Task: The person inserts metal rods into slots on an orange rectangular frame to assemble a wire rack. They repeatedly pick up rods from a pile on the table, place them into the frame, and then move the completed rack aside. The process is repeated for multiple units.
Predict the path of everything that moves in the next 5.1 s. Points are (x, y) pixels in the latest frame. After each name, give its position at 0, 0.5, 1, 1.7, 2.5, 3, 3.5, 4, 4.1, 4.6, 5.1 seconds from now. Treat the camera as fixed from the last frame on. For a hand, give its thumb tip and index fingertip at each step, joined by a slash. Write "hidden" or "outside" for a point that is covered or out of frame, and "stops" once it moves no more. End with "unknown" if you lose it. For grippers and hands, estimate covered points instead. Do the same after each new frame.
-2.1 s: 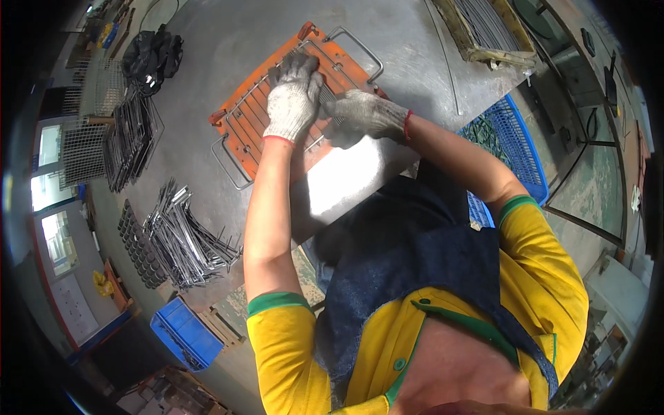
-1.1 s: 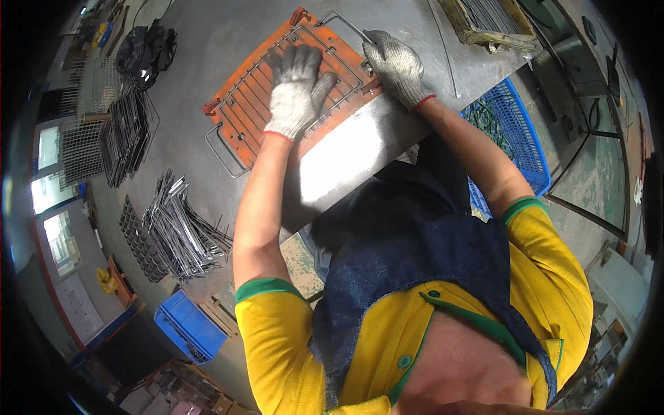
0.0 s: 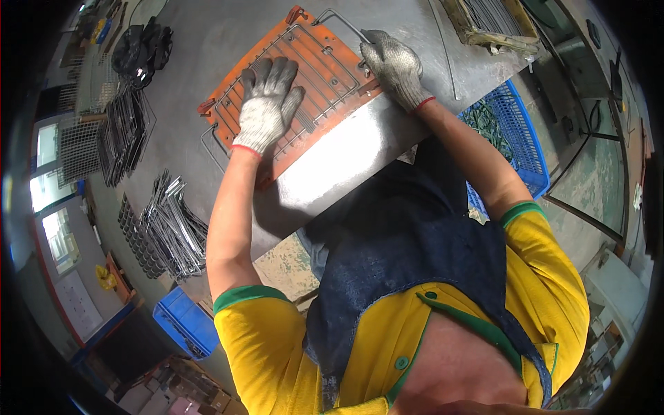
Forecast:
bundle of straight metal rods: (290, 100) (280, 99) (278, 101) (281, 99) (282, 97) (284, 93) (279, 93) (280, 94) (281, 93) (286, 92) (291, 93)
left hand: (299, 90)/(294, 63) (278, 104)/(264, 82) (269, 126)/(255, 99) (287, 152)/(260, 118) (310, 129)/(289, 103) (312, 116)/(297, 93) (284, 126)/(268, 108) (279, 121)/(260, 98) (275, 121)/(257, 99) (281, 77)/(260, 63) (297, 65)/(277, 46)

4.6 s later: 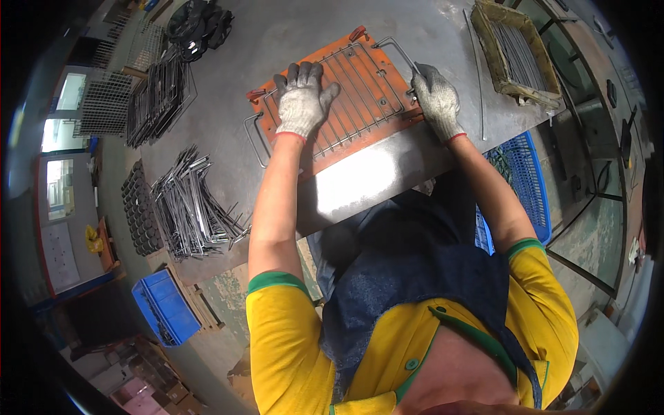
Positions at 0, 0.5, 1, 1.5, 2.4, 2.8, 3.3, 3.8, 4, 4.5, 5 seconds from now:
bundle of straight metal rods: (334, 102) (338, 103) (334, 102) (336, 115) stops
U-shaped bent metal rod: hidden hidden hidden hidden hidden hidden (182, 207) (182, 207) (192, 185) (382, 95) (386, 90)
left hand: (335, 86)/(318, 68) (352, 79)/(337, 58) (387, 117)/(365, 78) (266, 123)/(241, 115) (219, 179)/(208, 183) (206, 201)/(204, 204) (193, 200)/(193, 204) (183, 196)/(186, 201) (189, 171)/(199, 168) (384, 100)/(390, 103) (391, 92)/(379, 82)
right hand: (415, 76)/(417, 68) (411, 77)/(414, 72) (412, 76)/(417, 68) (414, 75)/(416, 67) (430, 84)/(429, 80) (430, 84)/(430, 78) (432, 84)/(430, 78) (431, 85)/(429, 80) (431, 85)/(431, 76) (417, 134)/(412, 128) (406, 131)/(407, 121)

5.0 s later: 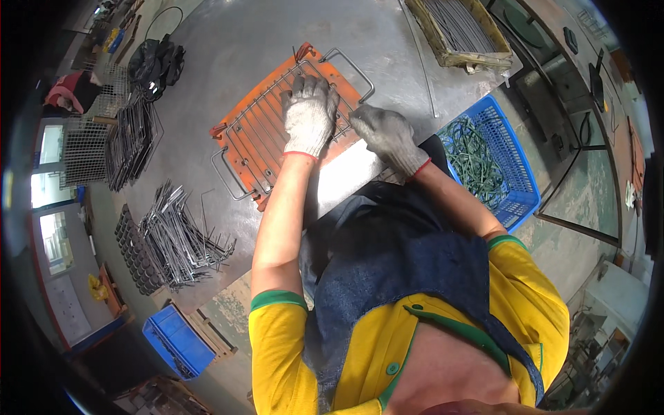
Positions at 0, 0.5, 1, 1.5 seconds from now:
U-shaped bent metal rod: (205, 215) (204, 216) (203, 217) (162, 235)
left hand: (334, 92)/(321, 85) (335, 95)/(322, 84) (208, 211)/(200, 215) (163, 225)/(166, 227)
right hand: (354, 127)/(355, 116) (366, 111)/(365, 94) (374, 101)/(369, 89) (397, 82)/(391, 70)

